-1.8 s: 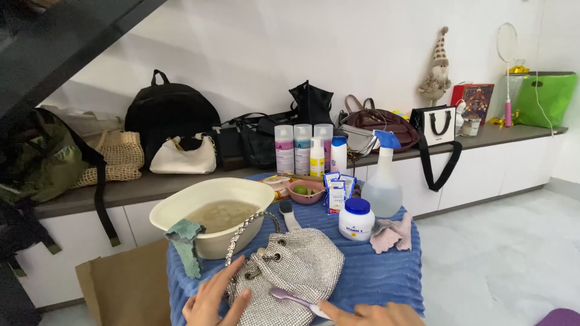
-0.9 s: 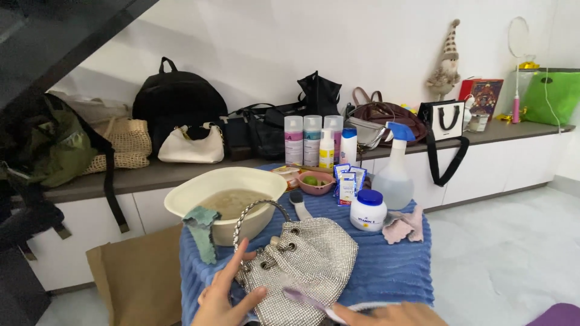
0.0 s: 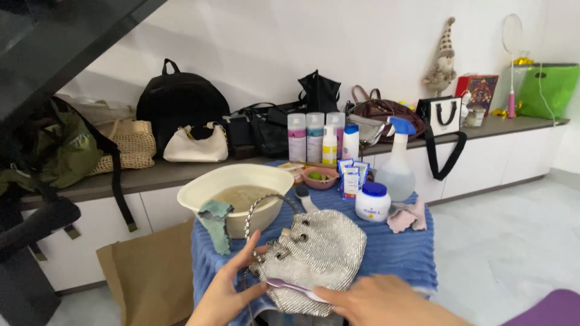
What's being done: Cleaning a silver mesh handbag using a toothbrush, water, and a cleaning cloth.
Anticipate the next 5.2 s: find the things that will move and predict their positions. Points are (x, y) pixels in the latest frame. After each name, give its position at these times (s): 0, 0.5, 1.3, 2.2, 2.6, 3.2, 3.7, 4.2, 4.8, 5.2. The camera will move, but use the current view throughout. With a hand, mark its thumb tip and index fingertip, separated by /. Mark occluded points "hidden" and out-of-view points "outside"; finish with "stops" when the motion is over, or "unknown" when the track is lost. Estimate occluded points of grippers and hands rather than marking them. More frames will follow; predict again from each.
silver mesh handbag: (311, 260) (308, 259) (310, 258) (307, 228) (303, 229) (306, 228) (311, 239) (311, 251) (318, 244) (318, 244)
purple and white toothbrush: (308, 292) (327, 307) outside (323, 276) (350, 260) (341, 266) (363, 253) (356, 264) (393, 183) (348, 173)
left hand: (267, 292)/(261, 233) (261, 295)/(250, 228) (279, 313)/(284, 292) (284, 268)/(277, 250) (284, 260)/(275, 249) (285, 265)/(275, 255) (289, 284)/(284, 271) (280, 302)/(284, 287) (238, 257)/(236, 244) (239, 237)/(232, 221)
right hand: (338, 310)/(312, 294) outside/(336, 300) outside/(388, 322) (330, 284)/(351, 308) (357, 267)/(379, 297) (349, 271)/(380, 309) (374, 258)/(405, 301) (363, 264)/(408, 291) (413, 197)/(402, 192) (359, 182)/(353, 174)

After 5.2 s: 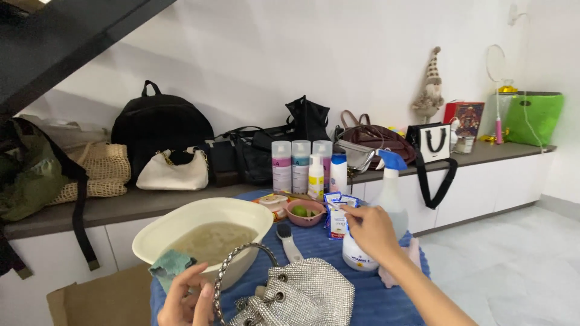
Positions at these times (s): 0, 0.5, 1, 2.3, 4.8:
silver mesh handbag: (304, 296) (304, 296) (304, 296) (317, 287) (312, 307)
purple and white toothbrush: (337, 207) (335, 235) (337, 229) stops
pink and gray cleaning cloth: (406, 263) (406, 263) (402, 241) (237, 314) outside
left hand: (209, 290)/(202, 270) (211, 289)/(210, 267) (204, 293)/(200, 275) outside/(240, 296) (230, 278)/(237, 295)
right hand: (350, 219)/(342, 208) (334, 220)/(340, 222) (402, 259)/(402, 255) outside/(236, 315) outside

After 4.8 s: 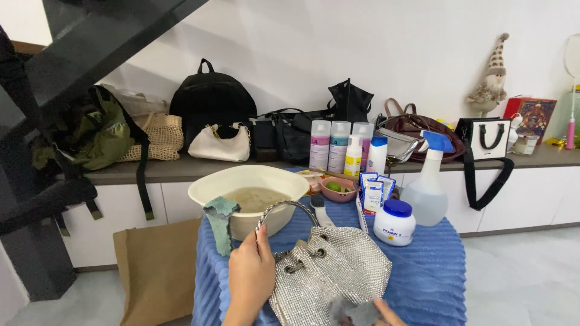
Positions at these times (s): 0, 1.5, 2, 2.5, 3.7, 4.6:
silver mesh handbag: (331, 274) (332, 269) (331, 274) (339, 267) stops
pink and gray cleaning cloth: (353, 312) (335, 303) (381, 296) (313, 292) (313, 289) (330, 302)
right hand: outside/(363, 312) (325, 309)/(320, 303) (401, 294)/(406, 286) (306, 318)/(304, 280) (304, 316)/(302, 283) (312, 323)/(302, 307)

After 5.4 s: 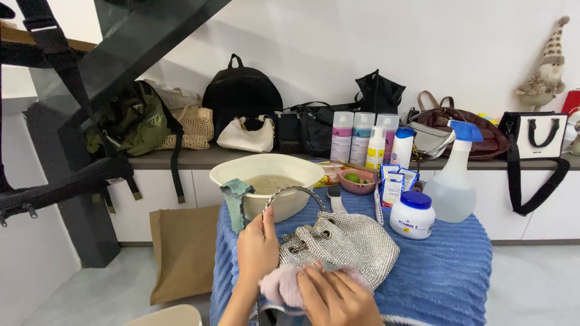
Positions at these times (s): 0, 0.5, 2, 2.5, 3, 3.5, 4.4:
silver mesh handbag: (337, 251) (327, 267) (342, 253) (337, 257) (335, 265) (334, 260) (357, 249)
pink and gray cleaning cloth: (295, 285) (438, 238) (328, 261) (344, 269) (390, 239) (361, 273) (320, 232)
left hand: (269, 212)/(272, 237) (261, 218)/(253, 207) (289, 276)/(293, 277) (288, 274)/(291, 277) (289, 271)/(292, 275) (287, 273)/(290, 277) (332, 287)/(326, 289)
right hand: (303, 287)/(306, 275) (477, 223)/(452, 231) (334, 288)/(314, 267) (354, 299)/(335, 271) (400, 258)/(392, 253) (369, 310)/(362, 278) (317, 247)/(304, 229)

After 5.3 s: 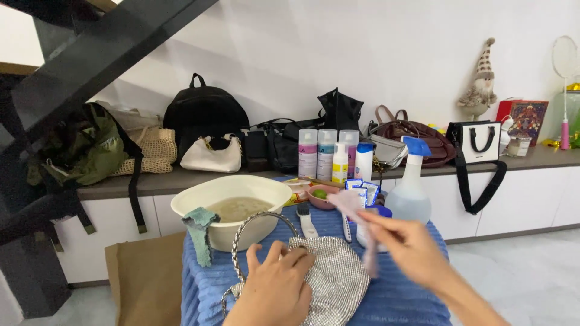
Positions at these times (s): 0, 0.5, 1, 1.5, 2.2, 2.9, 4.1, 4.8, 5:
silver mesh handbag: (326, 281) (310, 283) (314, 289) (310, 286) (311, 296) (314, 278) (317, 265) stops
pink and gray cleaning cloth: (361, 222) (312, 263) (314, 259) (319, 269) (280, 247) (329, 293) (310, 302) (312, 283) (357, 281)
left hand: (303, 288)/(310, 257) (295, 288)/(301, 287) (291, 290)/(298, 289) (294, 292)/(298, 283) (294, 296)/(303, 286) (294, 290)/(297, 284) (284, 240)/(289, 271) (334, 220)/(341, 241) (361, 239)/(361, 247)
right hand: (371, 234)/(357, 218) (327, 299)/(315, 285) (327, 300)/(305, 275) (333, 301)/(309, 280) (300, 262)/(286, 242) (331, 323)/(321, 300) (341, 310)/(328, 287) (367, 251)/(316, 267) (386, 237)/(342, 240)

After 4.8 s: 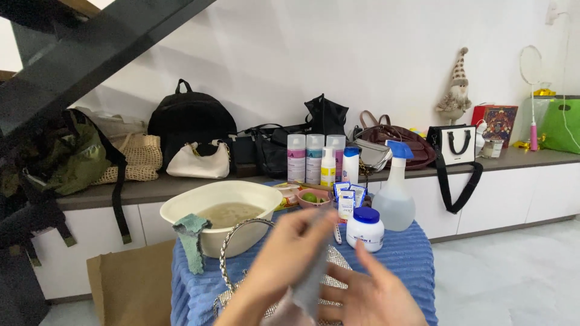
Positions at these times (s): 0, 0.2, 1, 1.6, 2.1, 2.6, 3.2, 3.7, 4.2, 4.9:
silver mesh handbag: (333, 272) (333, 272) (295, 269) (282, 271) (305, 254) (283, 276) (304, 253) (307, 275) (312, 271) (309, 259)
pink and gray cleaning cloth: (308, 276) (351, 272) (408, 230) (320, 226) (346, 210) (299, 259) (251, 295) (375, 217) (341, 219) (338, 224)
left hand: (328, 214)/(334, 234) (353, 231)/(354, 239) (281, 304)/(274, 287) (258, 269)/(250, 266) (300, 281)/(290, 263) (277, 305)/(273, 282) (267, 304)/(267, 289) (259, 308)/(270, 303) (249, 255)/(246, 262) (268, 226)/(271, 223)
right hand: (359, 243)/(310, 262) (377, 228)/(334, 234) (426, 224)/(407, 213) (333, 215)/(315, 225) (356, 193)/(340, 198) (315, 245)/(299, 252) (254, 278)/(263, 273) (377, 196)/(364, 196) (342, 220)/(340, 218) (337, 230)/(337, 212)

